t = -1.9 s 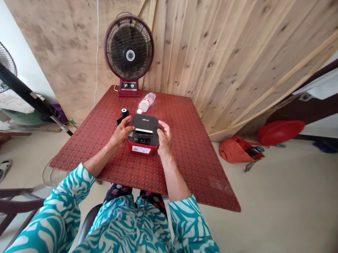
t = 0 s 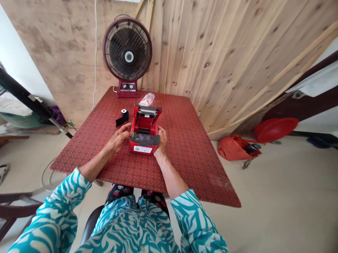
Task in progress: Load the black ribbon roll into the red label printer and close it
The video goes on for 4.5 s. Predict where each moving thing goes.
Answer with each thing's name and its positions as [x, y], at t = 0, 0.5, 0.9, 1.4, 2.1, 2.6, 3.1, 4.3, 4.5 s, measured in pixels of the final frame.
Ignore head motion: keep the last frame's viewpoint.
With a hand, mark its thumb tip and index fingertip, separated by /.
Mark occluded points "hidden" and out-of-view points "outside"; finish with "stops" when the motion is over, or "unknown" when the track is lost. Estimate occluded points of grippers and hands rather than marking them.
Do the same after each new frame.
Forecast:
black ribbon roll: [144, 131] [146, 130] [147, 129] [148, 128] [115, 117] stops
black ribbon roll: [125, 115] [125, 115] [125, 115] [125, 115] [125, 115] [125, 114] [133, 116] [144, 127] [144, 127]
left hand: [132, 134]/[135, 124] [144, 127]/[149, 128] [144, 133]/[146, 133] [146, 129]/[151, 127] [117, 117]/[115, 112] [123, 116]/[123, 113] [131, 122]/[129, 114] [130, 130]/[130, 128] [131, 128]/[132, 127]

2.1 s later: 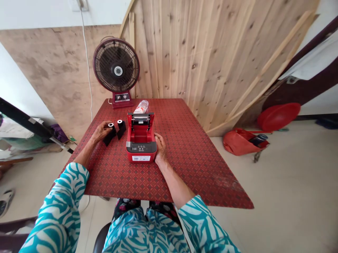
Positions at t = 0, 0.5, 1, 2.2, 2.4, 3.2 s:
black ribbon roll: [121, 126] [122, 125] [127, 127] [141, 135] stops
left hand: [114, 128]/[112, 124] [120, 127]/[120, 124] [126, 133]/[124, 125] [126, 141]/[127, 138] [127, 139]/[130, 137] [134, 132]/[134, 128]

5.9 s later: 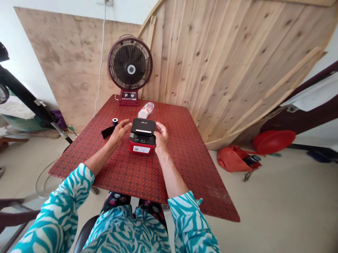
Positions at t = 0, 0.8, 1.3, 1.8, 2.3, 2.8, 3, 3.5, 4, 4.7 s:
black ribbon roll: [143, 134] [143, 134] [143, 134] [143, 134] [142, 132] [144, 131] [144, 130] [126, 114] [127, 118] [127, 118]
left hand: [132, 124]/[130, 120] [133, 130]/[133, 125] [132, 135]/[134, 125] [132, 135]/[134, 126] [144, 134]/[146, 134] [144, 133]/[147, 132] [144, 133]/[148, 130] [124, 113]/[125, 109] [120, 114]/[118, 111] [119, 125]/[113, 119]
right hand: [154, 132]/[155, 123] [155, 132]/[156, 126] [158, 135]/[155, 133] unknown

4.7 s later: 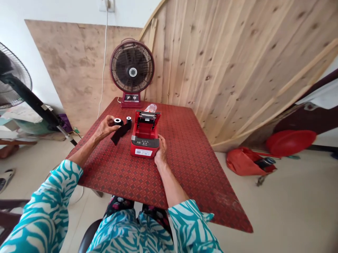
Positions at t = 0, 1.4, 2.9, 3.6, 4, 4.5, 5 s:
black ribbon roll: [118, 124] [141, 134] [145, 136] stops
left hand: [121, 128]/[115, 122] [147, 134]/[149, 134] [141, 150]/[144, 148] [136, 128]/[135, 123] [137, 131]/[135, 123] [133, 138]/[137, 126] [133, 138]/[138, 126]
right hand: [159, 138]/[157, 136] [158, 137]/[155, 134] [164, 116]/[155, 120] [157, 130]/[158, 126] [157, 131]/[159, 126] unknown

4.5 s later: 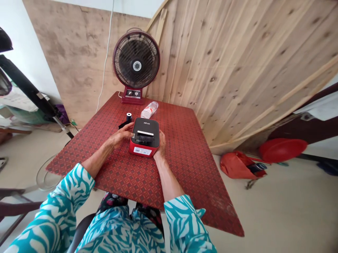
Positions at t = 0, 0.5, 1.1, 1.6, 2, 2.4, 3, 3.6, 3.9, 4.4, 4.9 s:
black ribbon roll: [144, 133] [144, 133] [146, 132] [145, 131] [148, 131] [113, 114] [118, 121] stops
black ribbon roll: [129, 117] [129, 117] [129, 117] [129, 117] [129, 117] [129, 117] [129, 117] [124, 110] [146, 127] [142, 130] [145, 132]
left hand: [132, 135]/[137, 123] [133, 135]/[138, 123] [145, 132]/[149, 134] [143, 131]/[147, 132] [143, 132]/[151, 129] [114, 115]/[112, 108] [125, 118]/[126, 114] [126, 110]/[124, 106] [146, 130]/[147, 125] [143, 134]/[146, 134] [146, 144]/[146, 135]

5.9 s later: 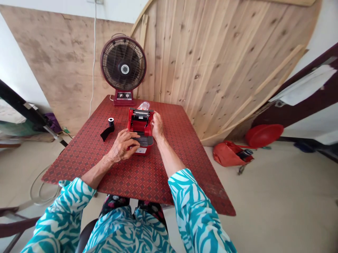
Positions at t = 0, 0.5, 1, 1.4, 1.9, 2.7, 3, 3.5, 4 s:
left hand: [139, 145]/[139, 146] [137, 147]/[137, 146] [129, 129]/[128, 124] [131, 131]/[129, 122] [127, 137]/[130, 125] [127, 137]/[130, 125] [127, 136]/[131, 126] [140, 131]/[143, 132] [139, 132]/[143, 130]
right hand: [154, 112]/[150, 111] [156, 117]/[151, 120] [152, 130]/[152, 126] [151, 131]/[152, 125] [154, 134]/[151, 129] stops

